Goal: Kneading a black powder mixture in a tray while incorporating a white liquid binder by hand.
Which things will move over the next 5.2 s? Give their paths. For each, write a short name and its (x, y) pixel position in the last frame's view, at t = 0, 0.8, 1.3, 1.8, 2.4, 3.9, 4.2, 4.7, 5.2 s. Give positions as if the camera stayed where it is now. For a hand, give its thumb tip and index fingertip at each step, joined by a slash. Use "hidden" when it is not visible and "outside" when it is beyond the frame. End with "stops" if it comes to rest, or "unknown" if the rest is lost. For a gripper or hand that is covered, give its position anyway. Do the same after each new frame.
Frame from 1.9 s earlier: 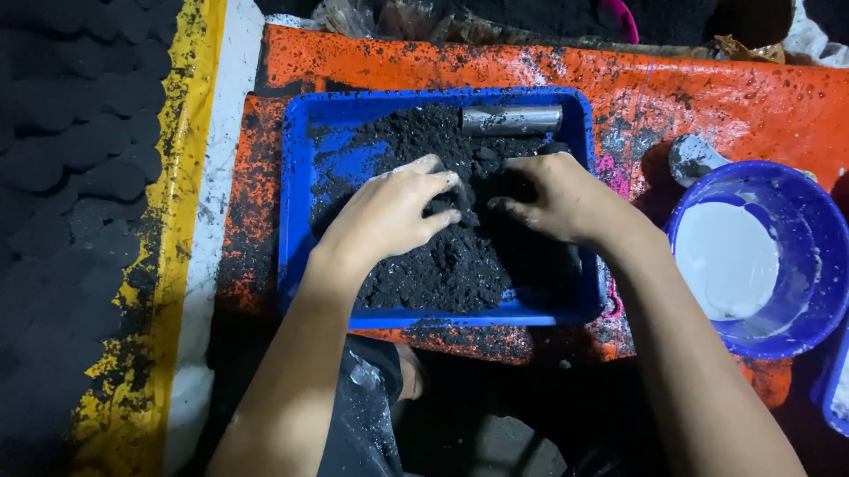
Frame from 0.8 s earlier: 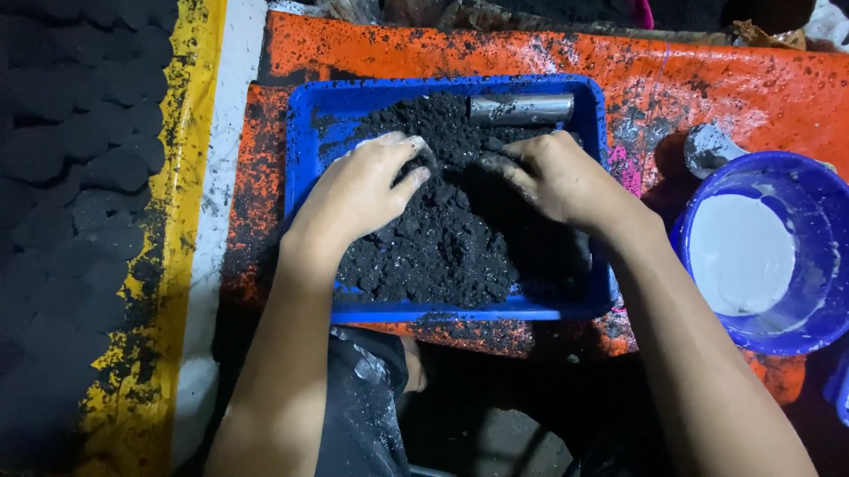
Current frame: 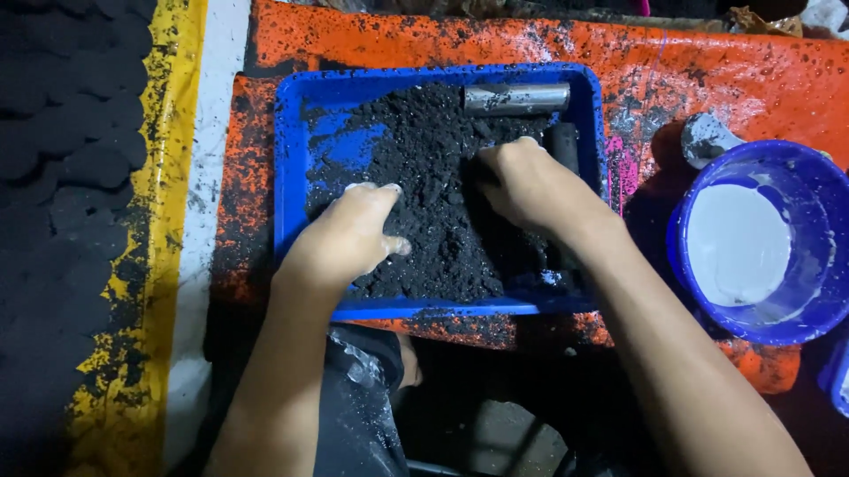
left hand: (398, 244)/(391, 198) (410, 176)/(402, 140) (434, 193)/(432, 156) (453, 182)/(448, 157) (421, 158)/(407, 140) (427, 253)/(410, 200) (436, 233)/(416, 190) (431, 207)/(415, 193) (411, 180)/(406, 160)
right hand: (493, 197)/(485, 176) (509, 255)/(520, 236) (500, 205)/(515, 202) (496, 285)/(499, 277) (490, 177)/(485, 174) (472, 244)/(454, 165) (466, 192)/(457, 114) (484, 165)/(474, 140) (454, 157)/(444, 170)

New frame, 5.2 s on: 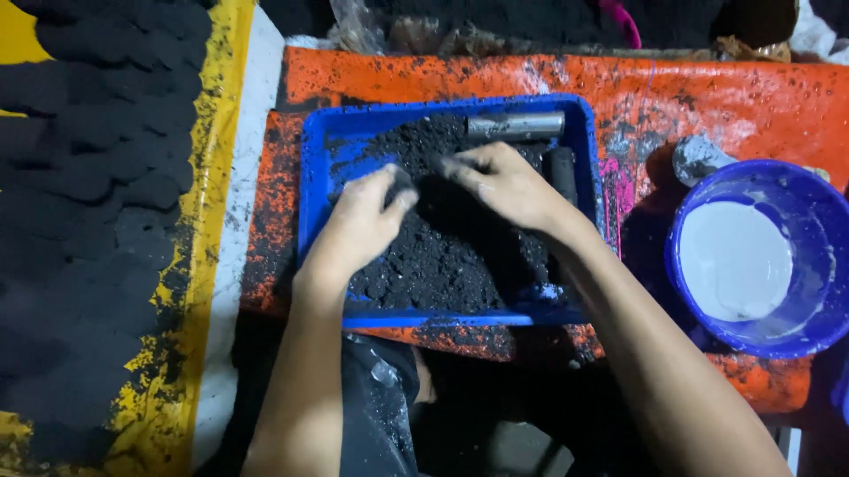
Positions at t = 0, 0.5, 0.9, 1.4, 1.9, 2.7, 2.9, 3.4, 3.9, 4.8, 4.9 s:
black powder mixture: (438, 232) (445, 232) (442, 229) (442, 229) (418, 225) (414, 231) (417, 227) (418, 231) (415, 229) (449, 218) (448, 219)
left hand: (412, 195)/(409, 178) (416, 199)/(422, 192) (413, 183)/(413, 174) (423, 182)/(409, 216) (389, 162)/(361, 135) (389, 156)/(365, 131) (381, 154)/(357, 130) (379, 149)/(358, 127) (384, 162)/(354, 138) (419, 159)/(396, 155) (416, 161)/(391, 158)
right hand: (450, 174)/(442, 186) (457, 169)/(457, 177) (457, 199)/(445, 162) (467, 167)/(473, 185) (413, 246)/(405, 152) (423, 189)/(409, 188) (423, 185)/(425, 145) (431, 175)/(431, 184) (445, 222)/(444, 162) (434, 234)/(424, 171) (432, 215)/(422, 177)

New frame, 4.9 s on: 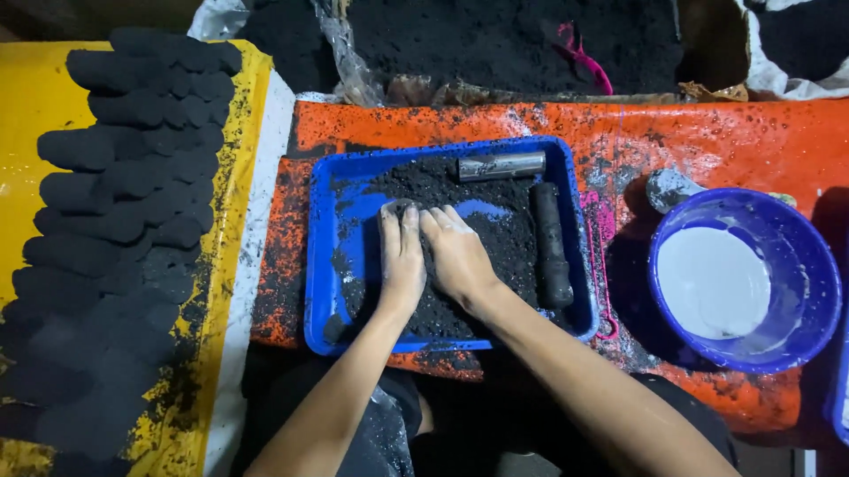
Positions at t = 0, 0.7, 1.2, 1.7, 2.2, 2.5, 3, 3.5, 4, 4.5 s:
black powder mixture: (444, 252) (434, 248) (444, 258) (447, 260) (439, 254) (449, 251) (459, 256) (464, 277) (473, 287) (371, 278)
left hand: (413, 202)/(392, 199) (370, 189)/(400, 186) (397, 196)/(401, 225) (446, 235)/(430, 195) (434, 224)/(415, 188) (441, 197)/(415, 172) (430, 187)/(425, 177) (441, 232)/(430, 216) (475, 276)/(469, 243) (509, 256)/(495, 207)
right hand: (430, 249)/(420, 215) (443, 239)/(447, 202) (456, 224)/(445, 202) (469, 211)/(463, 183) (433, 286)/(426, 189) (429, 280)/(429, 220) (434, 259)/(435, 235) (509, 292)/(492, 255) (837, 297)/outside (819, 293)/outside

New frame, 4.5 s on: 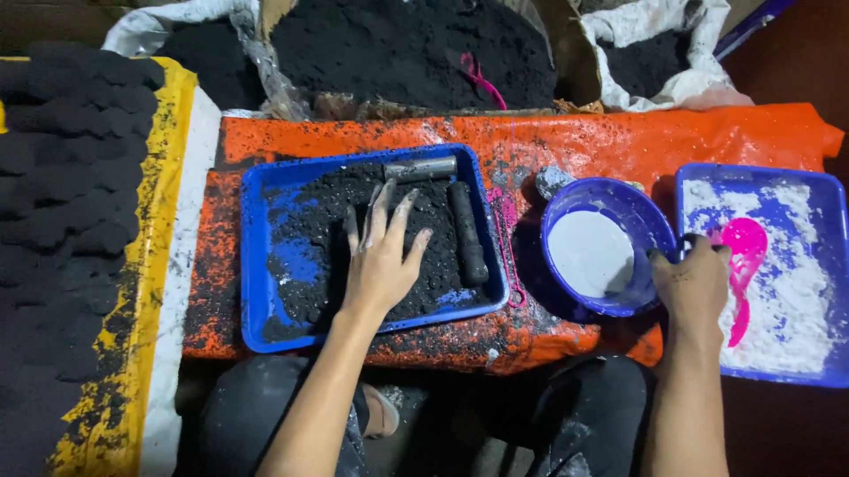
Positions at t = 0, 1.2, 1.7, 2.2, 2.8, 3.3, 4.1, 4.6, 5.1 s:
purple plastic bowl: (610, 246) (422, 190) (438, 189) (439, 201) (445, 208) (448, 184) (394, 187) (397, 177) (382, 156)
left hand: (428, 234)/(414, 195) (372, 187)/(356, 195) (378, 204)/(363, 174) (382, 223)/(369, 187) (393, 233)/(379, 203) (383, 212)/(374, 184) (328, 203)/(325, 183) (331, 197)/(324, 171) (313, 181)/(302, 156)
right hand: (656, 249)/(688, 239) (460, 174)/(469, 146) (396, 201)/(426, 140) (397, 187)/(428, 149) (406, 176)/(451, 145) (394, 182)/(412, 157) (371, 217)/(382, 186) (378, 222)/(385, 207) (370, 228)/(374, 200)

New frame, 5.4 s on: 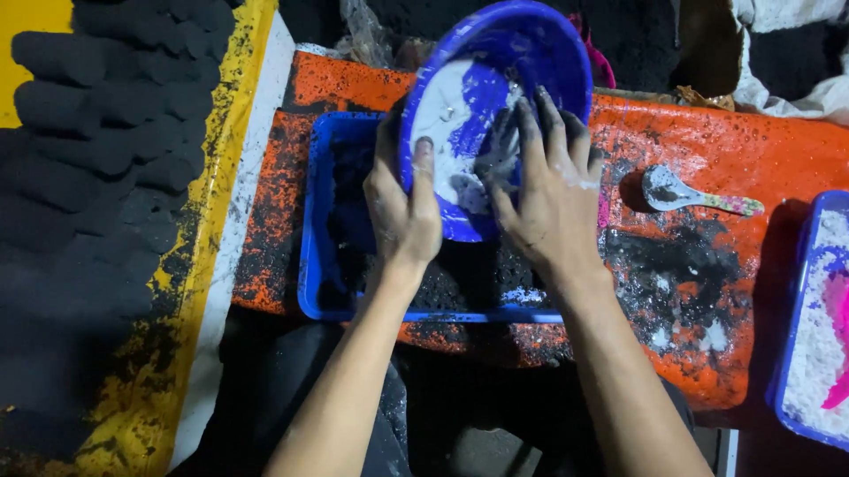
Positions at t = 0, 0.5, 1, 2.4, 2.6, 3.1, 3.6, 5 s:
purple plastic bowl: (496, 119) (510, 142) (507, 155) (484, 141) (464, 118) (471, 140) (473, 129) (373, 92)
black powder mixture: (458, 272) (458, 272) (458, 272) (458, 272) (458, 272) (458, 272) (458, 272) (442, 247)
lump of white binder paste: hidden hidden hidden hidden hidden hidden (451, 209) (418, 250)
left hand: (428, 145)/(412, 109) (432, 168)/(400, 118) (440, 166)/(392, 133) (415, 161)/(379, 152) (398, 159)/(362, 150) (396, 170)/(369, 169) (408, 158)/(372, 148) (302, 129)/(234, 141)
right hand: (488, 185)/(513, 113) (480, 164)/(528, 114) (485, 165)/(526, 125) (477, 178)/(495, 172) (448, 190)/(480, 149) (435, 190)/(478, 187) (433, 190)/(465, 199) (482, 235)/(464, 189)

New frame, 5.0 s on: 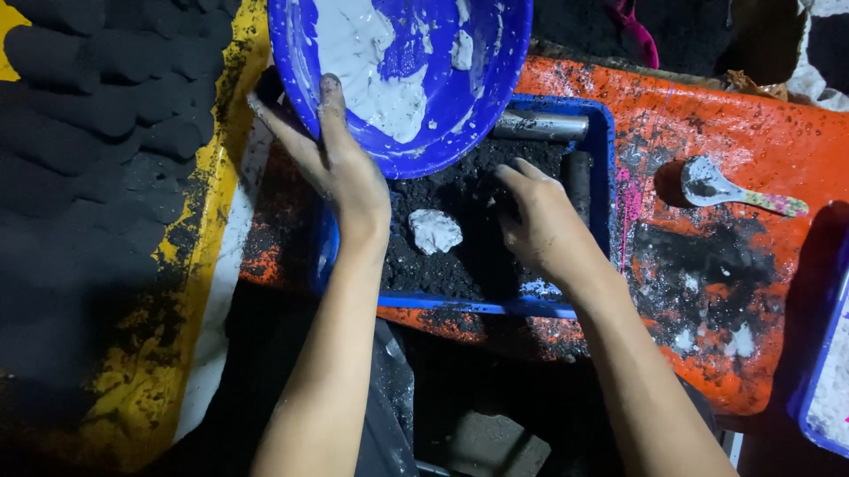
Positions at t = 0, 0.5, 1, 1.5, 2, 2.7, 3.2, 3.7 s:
purple plastic bowl: (401, 56) (417, 58) (637, 110) (782, 234) (792, 240) stops
black powder mixture: (467, 232) (487, 239) (487, 239) (487, 239) (490, 208) (465, 199) (471, 207) (476, 213)
lump of white binder paste: (434, 231) (434, 231) (434, 231) (434, 231) (471, 230) (461, 218) (453, 218) (460, 231)
left hand: (325, 91)/(248, 102) (333, 83)/(279, 72) (502, 155)/(488, 119) (453, 255)/(411, 207) (478, 252)/(470, 192) (467, 226)/(419, 155) (454, 219)/(457, 164) (462, 208)/(462, 180)
right hand: (509, 221)/(492, 170) (535, 167)/(540, 130) (755, 166)/(742, 179) outside (677, 230)/(688, 205) (476, 243)/(495, 174) (489, 221)/(487, 180) (520, 225)/(507, 177)

